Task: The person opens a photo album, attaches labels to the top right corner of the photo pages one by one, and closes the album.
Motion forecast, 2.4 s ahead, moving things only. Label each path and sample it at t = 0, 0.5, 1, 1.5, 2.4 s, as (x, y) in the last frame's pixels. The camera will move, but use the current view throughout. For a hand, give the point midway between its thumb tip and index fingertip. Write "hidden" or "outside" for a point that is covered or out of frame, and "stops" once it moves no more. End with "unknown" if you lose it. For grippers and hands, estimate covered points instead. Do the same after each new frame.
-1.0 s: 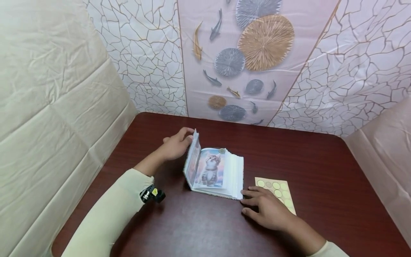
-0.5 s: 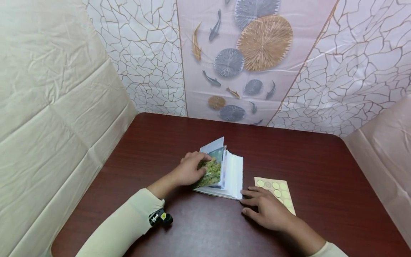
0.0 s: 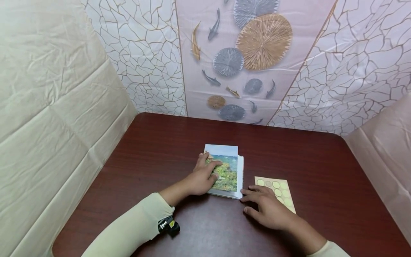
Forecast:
small photo album: (223, 172) (226, 172) (228, 173) (232, 174) hidden
left hand: (224, 168) (229, 173) (233, 173) (239, 175) unknown
right hand: (246, 203) (256, 197) (256, 187) (255, 174) unknown

